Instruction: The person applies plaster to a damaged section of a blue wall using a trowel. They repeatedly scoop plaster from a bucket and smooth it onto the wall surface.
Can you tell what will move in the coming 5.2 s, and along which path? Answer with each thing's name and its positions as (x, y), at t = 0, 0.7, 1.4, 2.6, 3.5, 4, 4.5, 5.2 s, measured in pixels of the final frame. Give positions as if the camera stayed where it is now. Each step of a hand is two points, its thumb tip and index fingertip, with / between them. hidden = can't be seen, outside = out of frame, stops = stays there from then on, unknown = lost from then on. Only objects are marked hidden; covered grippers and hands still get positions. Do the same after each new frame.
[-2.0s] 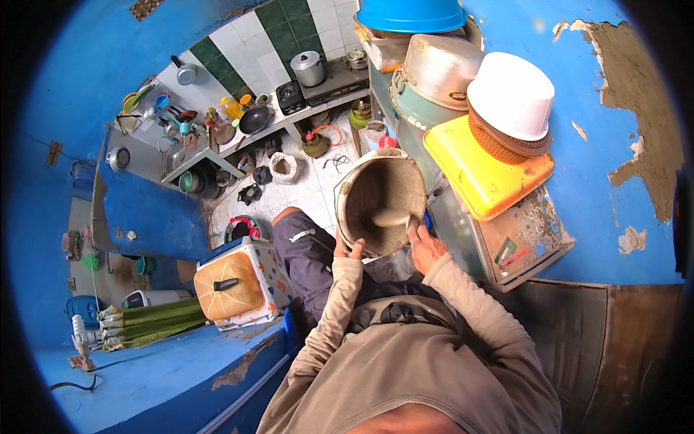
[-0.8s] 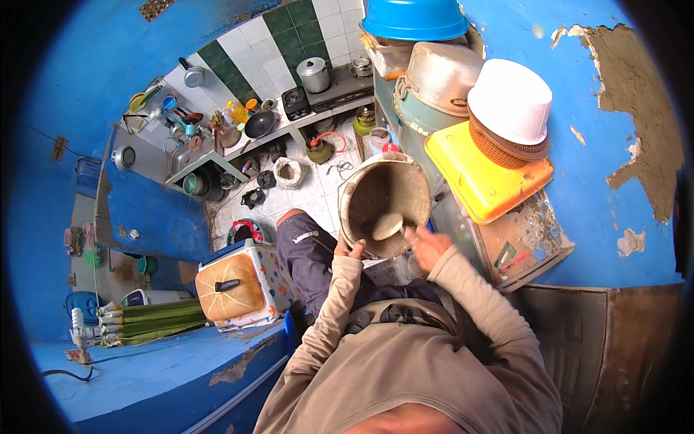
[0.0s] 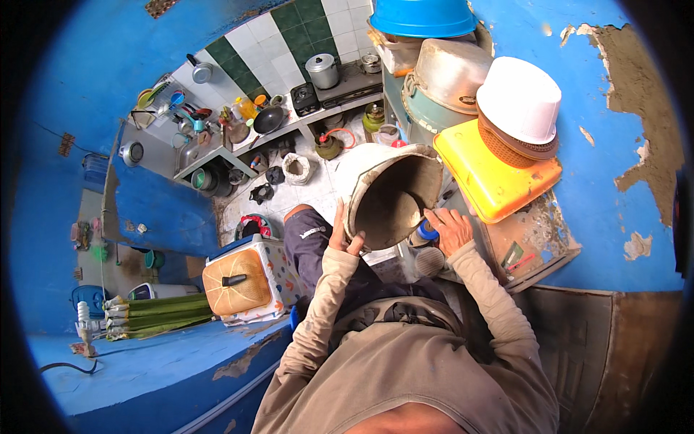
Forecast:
plaster bucket: (388, 196) (382, 191) (394, 196) (384, 205) (385, 206) (390, 208) (388, 210) (386, 212)
wooden-handled trowel: (408, 214) (399, 215) (411, 225) (410, 230) (414, 231) (421, 230) (487, 223) (647, 132)
left hand: (361, 235)/(347, 205) (357, 233)/(349, 217) (365, 236)/(357, 219) (356, 235)/(355, 224) (358, 235)/(356, 222) (361, 235)/(360, 222) (359, 237)/(359, 228) (360, 242)/(359, 229)
right hand: (444, 229)/(430, 213) (422, 248)/(424, 231) (432, 252)/(439, 239) (432, 258)/(438, 246) (434, 258)/(441, 246) (441, 259)/(448, 247) (501, 260)/(512, 245) (644, 161)/(640, 156)

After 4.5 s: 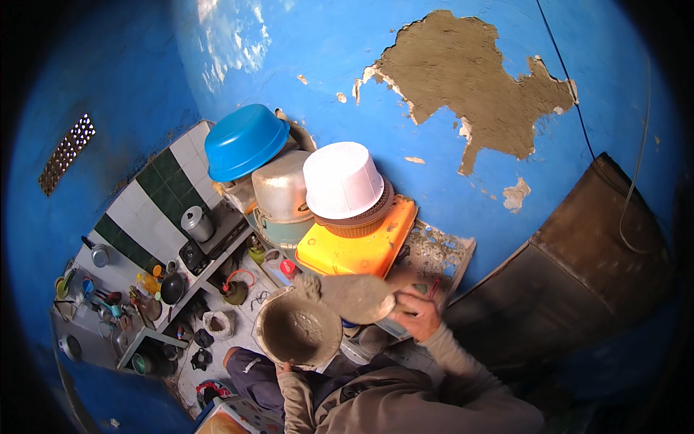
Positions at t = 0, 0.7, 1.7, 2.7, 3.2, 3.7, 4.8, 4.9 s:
wooden-handled trowel: (360, 298) (457, 109) (480, 138) (454, 125) (464, 97) (461, 124) (436, 105) (452, 106)
right hand: (391, 315)/(392, 299) (468, 135)/(463, 134) (475, 171)/(476, 165) (449, 153)/(449, 154) (466, 116)/(464, 122) (451, 149)/(446, 154) (423, 123)/(428, 127) (442, 125)/(445, 129)

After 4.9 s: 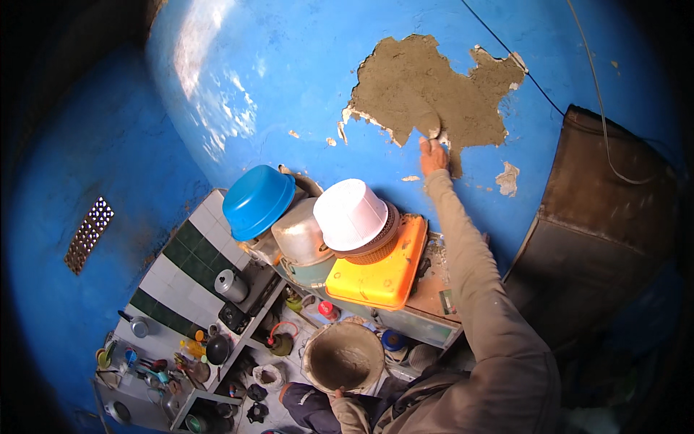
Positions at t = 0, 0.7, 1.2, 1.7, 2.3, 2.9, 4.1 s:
wooden-handled trowel: (426, 119) (451, 136) (432, 128) (456, 89) (417, 104) (400, 103) (397, 105)
right hand: (422, 140)/(427, 142) (450, 162)/(449, 169) (439, 150)/(447, 154) (460, 106)/(463, 113) (429, 121)/(435, 130) (404, 118)/(414, 122) (400, 123)/(408, 132)

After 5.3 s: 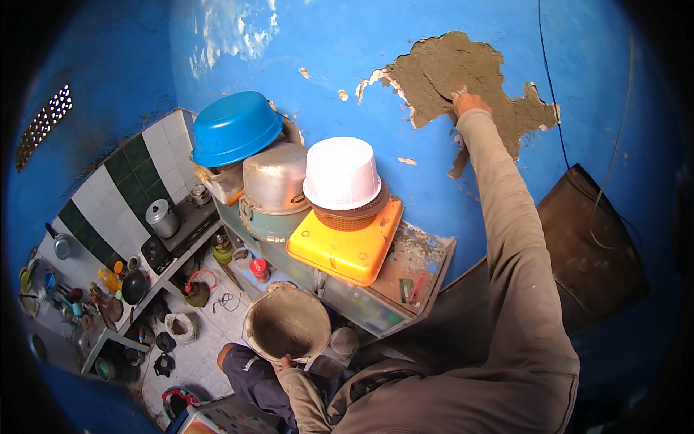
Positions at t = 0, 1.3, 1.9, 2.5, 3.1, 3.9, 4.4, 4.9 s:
plaster bucket: (287, 324) (287, 321) (284, 323) (287, 322) (288, 322) (288, 325) (288, 326) (321, 339)
wooden-handled trowel: (445, 82) (499, 133) (531, 142) (483, 181) (472, 175) (500, 151) (452, 233) (450, 249)
left hand: (286, 357)/(275, 352) (280, 346)/(271, 339) (279, 346)/(271, 337) (277, 348)/(270, 339) (277, 350)/(269, 343) (278, 351)/(272, 346) (280, 354)/(271, 348) (300, 360)/(295, 355)
right hand: (454, 95)/(462, 104) (499, 147)/(499, 156) (530, 161)/(524, 171) (489, 201)/(492, 209) (478, 196)/(485, 202) (501, 169)/(500, 174) (460, 253)/(455, 260) (455, 275)/(459, 272)

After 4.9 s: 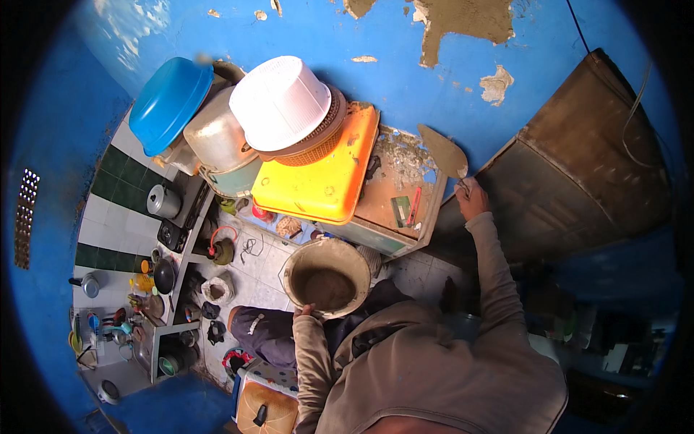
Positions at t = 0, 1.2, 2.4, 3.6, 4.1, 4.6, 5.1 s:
wooden-handled trowel: (447, 155) (399, 211) (413, 187) (396, 190) (400, 165) (405, 187) (384, 249)
right hand: (457, 187)/(463, 183) (405, 237)/(401, 241) (402, 178)/(388, 183) (382, 181)/(368, 186) (384, 160)/(373, 166) (392, 201)/(392, 202) (397, 285)/(400, 286)

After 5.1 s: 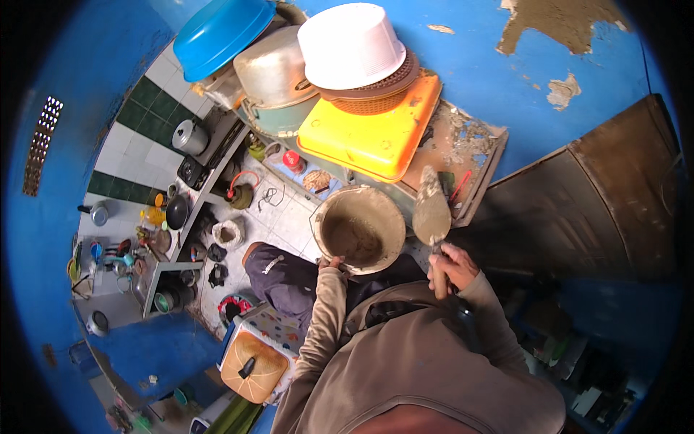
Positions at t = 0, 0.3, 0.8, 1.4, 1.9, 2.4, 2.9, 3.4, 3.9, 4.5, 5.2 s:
plaster bucket: (359, 229) (360, 231) (357, 231) (356, 232) (356, 240) stops
wooden-handled trowel: (432, 215) (387, 238) (366, 242) stops
green scraper card: (446, 184) (446, 184) (446, 184) (444, 160) (480, 126) (467, 140) hidden hidden hidden (436, 167) hidden
small black object: (426, 136) (426, 136) (426, 136) (426, 136) (426, 136) (426, 136) (426, 136) (426, 147) (425, 149) (426, 173) hidden
left hand: (337, 257)/(333, 252) (339, 260)/(333, 250) (335, 262)/(331, 252) (336, 263)/(330, 251) (336, 270)/(331, 258) stops
right hand: (433, 256)/(433, 259) (407, 262)/(414, 257) (446, 192)/(451, 191) (452, 162)/(455, 161) (493, 122)/(490, 118) (477, 143)/(471, 135) (454, 128)/(446, 121) (447, 139)/(433, 132) (441, 148)/(437, 139) (438, 184)/(438, 172) (415, 157)/(420, 158)

